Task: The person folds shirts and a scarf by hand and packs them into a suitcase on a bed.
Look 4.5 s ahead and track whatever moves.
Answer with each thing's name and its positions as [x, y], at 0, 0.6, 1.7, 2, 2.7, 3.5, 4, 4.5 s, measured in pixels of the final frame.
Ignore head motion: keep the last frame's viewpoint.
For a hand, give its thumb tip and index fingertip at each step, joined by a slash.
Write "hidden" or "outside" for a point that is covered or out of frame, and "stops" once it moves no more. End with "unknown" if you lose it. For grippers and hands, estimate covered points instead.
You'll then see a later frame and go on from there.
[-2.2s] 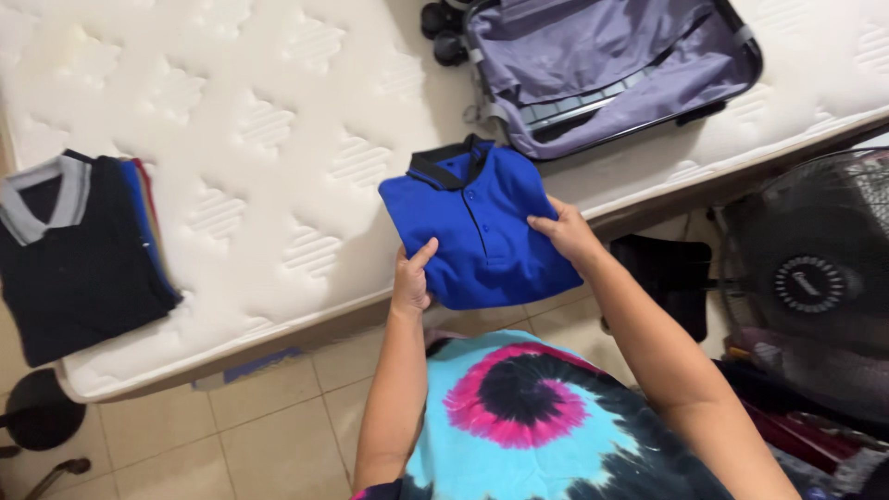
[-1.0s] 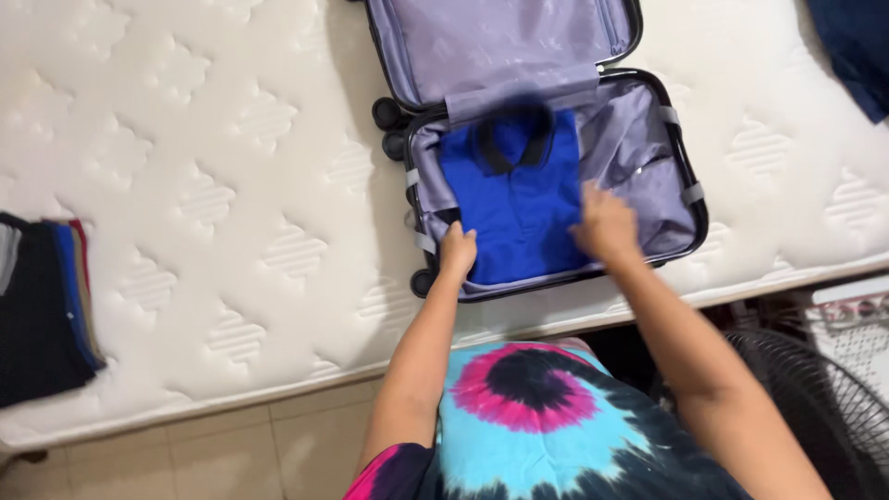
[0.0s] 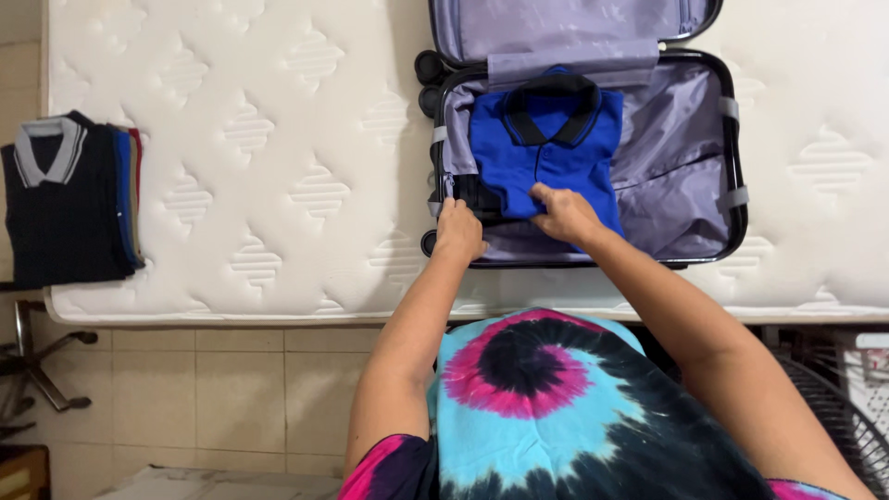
blue polo shirt with black collar: [546, 156] [539, 163] [521, 170] [527, 166] [528, 149] [527, 130] [544, 145] [546, 133]
left hand: [483, 246]/[464, 227] [507, 249]/[505, 241] [524, 251]/[516, 249] [485, 212]/[466, 192] [477, 195]/[473, 173] [478, 196]/[469, 168] [485, 168]/[484, 177] [479, 91]/[513, 95]
right hand: [534, 218]/[532, 195] [497, 235]/[488, 232] [541, 257]/[533, 252] [528, 225]/[537, 220] [469, 150]/[492, 141] [473, 151]/[481, 123] [514, 170]/[526, 153] [500, 179]/[503, 157]

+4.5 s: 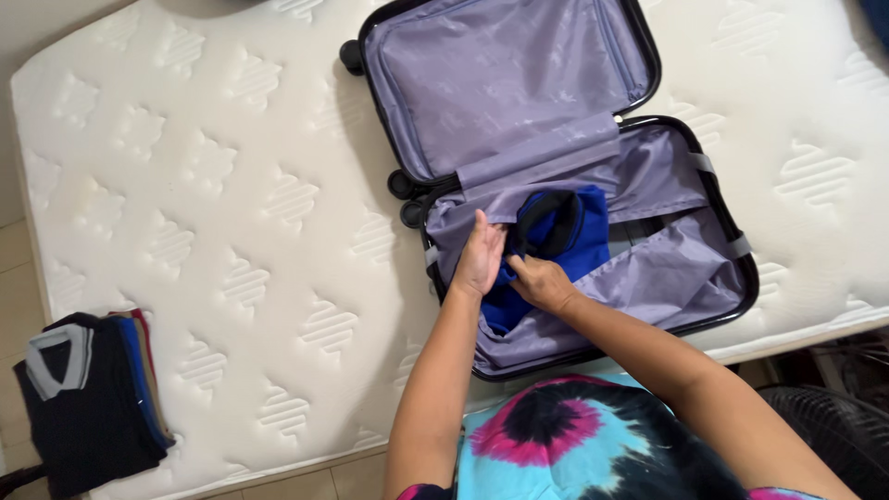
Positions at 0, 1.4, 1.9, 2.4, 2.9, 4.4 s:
blue polo shirt with black collar: [553, 253] [531, 293] [550, 293] [549, 281] stops
suitcase with purple lining: [542, 158] [542, 158] [542, 158] [542, 158] [538, 139] [577, 132]
left hand: [475, 214]/[506, 204] [486, 274]/[481, 260] [502, 297]/[500, 264] [503, 301]/[498, 294] [452, 266]/[434, 257] [553, 225]/[547, 216]
right hand: [513, 281]/[512, 262] [570, 250]/[579, 227] [586, 310]/[597, 271] [593, 276]/[604, 258] [701, 192]/[724, 189] [607, 271]/[608, 235]

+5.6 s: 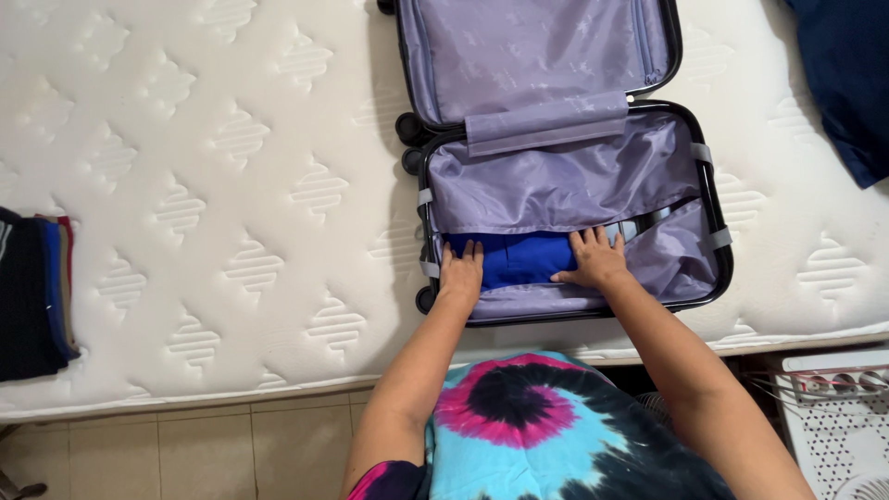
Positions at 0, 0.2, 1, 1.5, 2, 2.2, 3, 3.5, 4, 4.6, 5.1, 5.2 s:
black polo shirt with gray collar: [24, 299] [24, 299] [24, 299] [24, 299] [24, 299] [24, 299] [24, 299] [24, 299] outside outside outside outside
left hand: [470, 271]/[477, 241] [465, 266]/[468, 244] [452, 300]/[438, 270] [275, 382]/[255, 364] [112, 496]/[81, 486] [87, 499]/[57, 493] [1, 421]/outside outside [23, 383]/[6, 356] outside outside outside
right hand: [553, 283]/[571, 225] [559, 283]/[577, 225] [524, 251]/[532, 226] [334, 333]/[327, 306] [170, 423]/[150, 400] [126, 421]/[107, 399] [15, 366]/[14, 354] [20, 311]/[35, 294] [33, 291]/[49, 287] outside outside outside

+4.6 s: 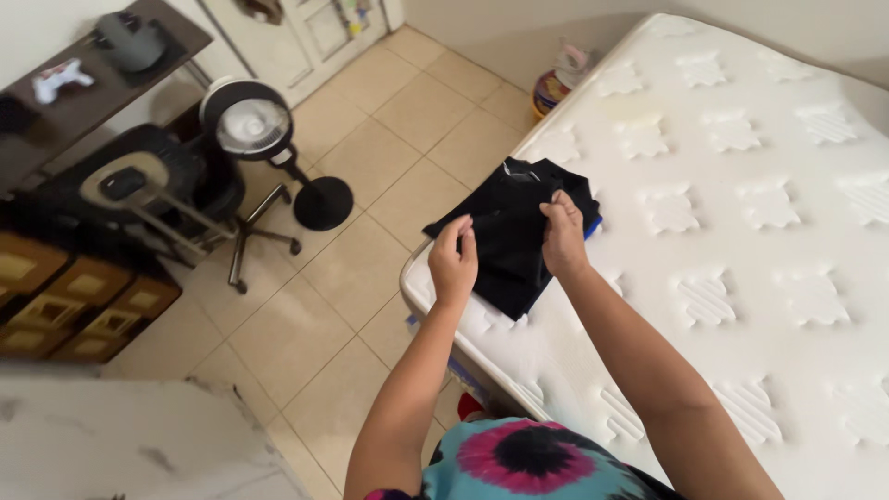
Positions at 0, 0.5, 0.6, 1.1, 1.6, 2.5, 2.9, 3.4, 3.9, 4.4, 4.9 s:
black polo shirt with gray collar: [508, 247] [547, 295] [545, 293] [557, 290] [502, 275] [462, 257] [478, 237] [487, 229] [538, 240] [677, 399] [716, 385]
left hand: [469, 229]/[467, 218] [515, 273]/[518, 282] [519, 278]/[517, 287] [551, 289]/[557, 286] [507, 264]/[527, 232] [492, 247]/[484, 237] [480, 229]/[506, 221] [510, 175]/[525, 171] [597, 59]/[622, 67] [476, 234]/[525, 245] [570, 209]/[561, 209]
right hand: [542, 208]/[552, 210] [529, 294]/[532, 293] [532, 301]/[536, 301] [588, 245]/[567, 245] [520, 263]/[517, 250] [509, 223]/[511, 211] [512, 249]/[522, 214] [547, 228]/[552, 199] [563, 342]/[579, 329] outside outside

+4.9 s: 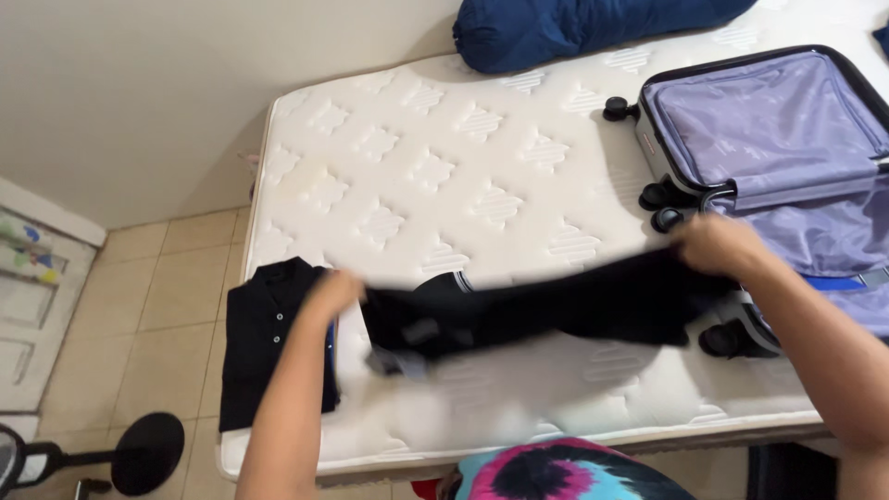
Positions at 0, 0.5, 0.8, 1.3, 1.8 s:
black polo shirt with gray collar: [535, 308] [490, 149] [508, 238] [510, 259] [512, 250]
left hand: [357, 290]/[354, 295] [317, 263]/[337, 232] [386, 347]/[389, 331] [400, 356]/[404, 360] [402, 364]/[398, 361]
right hand: [686, 249]/[677, 243] [722, 163]/[711, 143] [643, 280]/[631, 269] [645, 322]/[652, 329] [639, 317]/[642, 322]

